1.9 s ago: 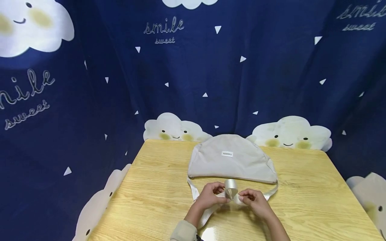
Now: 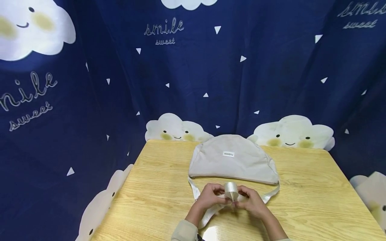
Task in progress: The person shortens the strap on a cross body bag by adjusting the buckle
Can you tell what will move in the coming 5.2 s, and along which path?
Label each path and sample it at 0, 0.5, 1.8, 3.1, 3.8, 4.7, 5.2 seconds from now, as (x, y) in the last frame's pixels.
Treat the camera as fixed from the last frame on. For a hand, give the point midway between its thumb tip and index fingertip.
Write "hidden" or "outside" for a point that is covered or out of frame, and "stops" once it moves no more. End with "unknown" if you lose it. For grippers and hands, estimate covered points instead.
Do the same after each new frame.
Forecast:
left hand: (231, 196) (227, 194) (230, 201) (210, 191) (221, 193) (224, 196) (215, 193)

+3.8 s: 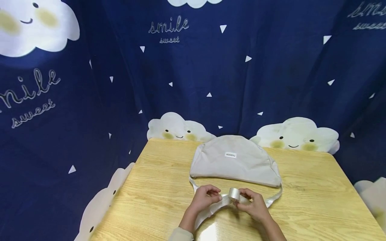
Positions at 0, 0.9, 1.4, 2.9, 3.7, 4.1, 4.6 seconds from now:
left hand: (222, 194) (225, 198) (216, 194) (232, 197) (229, 194) (228, 191) (220, 188)

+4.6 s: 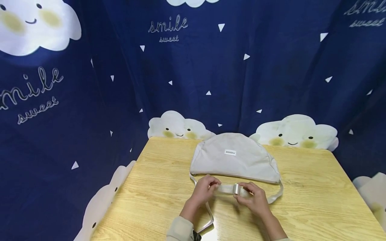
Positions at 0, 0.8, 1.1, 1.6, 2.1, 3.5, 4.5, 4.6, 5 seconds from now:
left hand: (220, 184) (216, 182) (219, 186) (232, 185) (239, 180) stops
right hand: (238, 191) (239, 189) (240, 189) (238, 184) (239, 180) (241, 178) (247, 182) (245, 181) (242, 180)

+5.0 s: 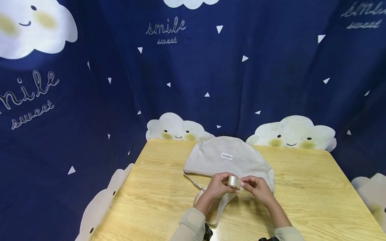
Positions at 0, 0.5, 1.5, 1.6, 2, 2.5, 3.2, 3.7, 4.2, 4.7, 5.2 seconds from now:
left hand: (240, 184) (240, 184) (240, 186) (241, 186) (241, 187) (240, 188) (239, 190) (234, 188) (234, 191) (234, 194) (226, 187)
right hand: (241, 182) (250, 183) (244, 184) (244, 184) (244, 182) (244, 184) (241, 189) (242, 187) (244, 187) stops

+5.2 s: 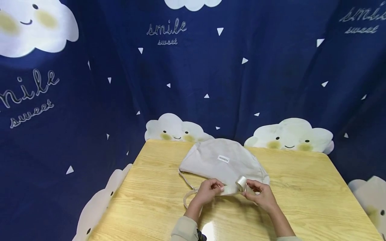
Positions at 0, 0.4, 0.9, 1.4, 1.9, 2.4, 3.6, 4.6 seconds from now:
left hand: (225, 188) (219, 185) (215, 186) (236, 190) (240, 191) (234, 189) (221, 186) (221, 188)

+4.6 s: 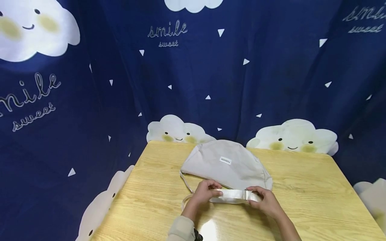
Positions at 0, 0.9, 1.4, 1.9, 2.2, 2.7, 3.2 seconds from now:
left hand: (223, 190) (206, 180) (193, 174) (186, 171) (185, 171) stops
right hand: (248, 195) (251, 206) (245, 207) (245, 205) (247, 206) (250, 204) (265, 205)

